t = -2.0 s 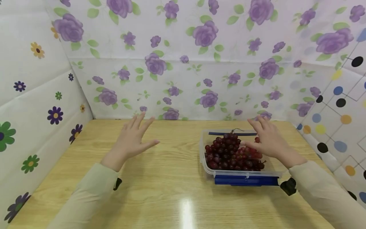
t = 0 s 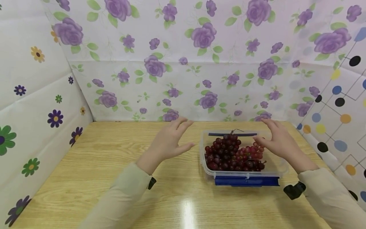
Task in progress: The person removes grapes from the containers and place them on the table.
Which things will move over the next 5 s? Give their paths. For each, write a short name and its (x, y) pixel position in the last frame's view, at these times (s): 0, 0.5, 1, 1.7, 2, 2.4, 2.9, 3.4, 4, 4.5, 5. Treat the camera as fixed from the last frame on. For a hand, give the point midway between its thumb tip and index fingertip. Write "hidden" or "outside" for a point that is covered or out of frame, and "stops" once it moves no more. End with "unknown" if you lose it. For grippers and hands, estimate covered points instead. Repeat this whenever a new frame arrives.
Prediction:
left hand: (192, 132) (199, 131) (209, 133) (223, 141) (226, 146) (231, 150) (235, 153) (239, 158) (241, 163) stops
right hand: (253, 127) (256, 129) (259, 130) (261, 133) (262, 135) (264, 137) (264, 138) (266, 140) (267, 142) (267, 144) (269, 145)

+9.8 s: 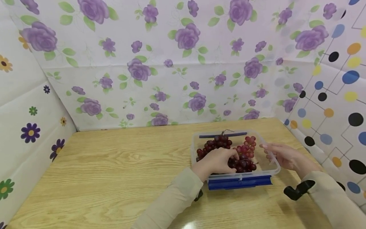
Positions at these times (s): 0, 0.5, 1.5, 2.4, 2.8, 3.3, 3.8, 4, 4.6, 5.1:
dark red grape bunch: (236, 165) (236, 164) (233, 162) (230, 158) (229, 158) (227, 156) (223, 153) (223, 151) (216, 147) (210, 145)
left hand: (234, 164) (234, 162) (234, 158) (233, 153) (232, 151) (231, 149) (228, 144) (227, 143) (221, 138) (213, 134)

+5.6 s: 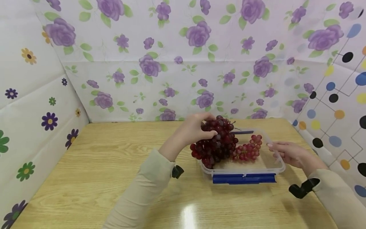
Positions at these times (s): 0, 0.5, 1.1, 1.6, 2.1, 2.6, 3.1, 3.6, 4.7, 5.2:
dark red grape bunch: (212, 138) (204, 135) (193, 135) (188, 139) (184, 147) (179, 156) (178, 161) stops
left hand: (213, 127) (205, 121) (194, 120) (187, 124) (182, 130) (177, 139) (175, 143) stops

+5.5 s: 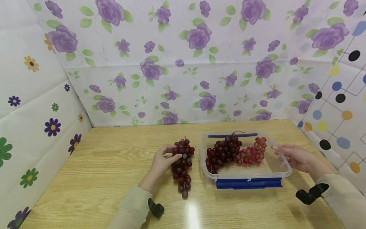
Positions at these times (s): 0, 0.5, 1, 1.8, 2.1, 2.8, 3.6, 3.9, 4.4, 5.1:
left hand: (177, 149) (177, 150) (176, 151) (171, 152) (170, 152) (176, 146) (184, 140) (190, 139) (199, 136) (207, 137)

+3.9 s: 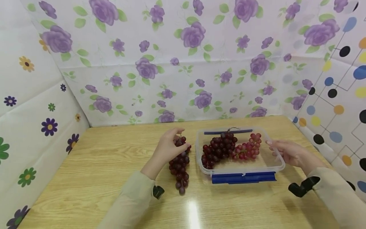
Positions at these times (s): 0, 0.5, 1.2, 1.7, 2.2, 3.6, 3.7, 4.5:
left hand: (185, 136) (195, 133) (203, 134) (208, 134) (214, 136) (222, 140) stops

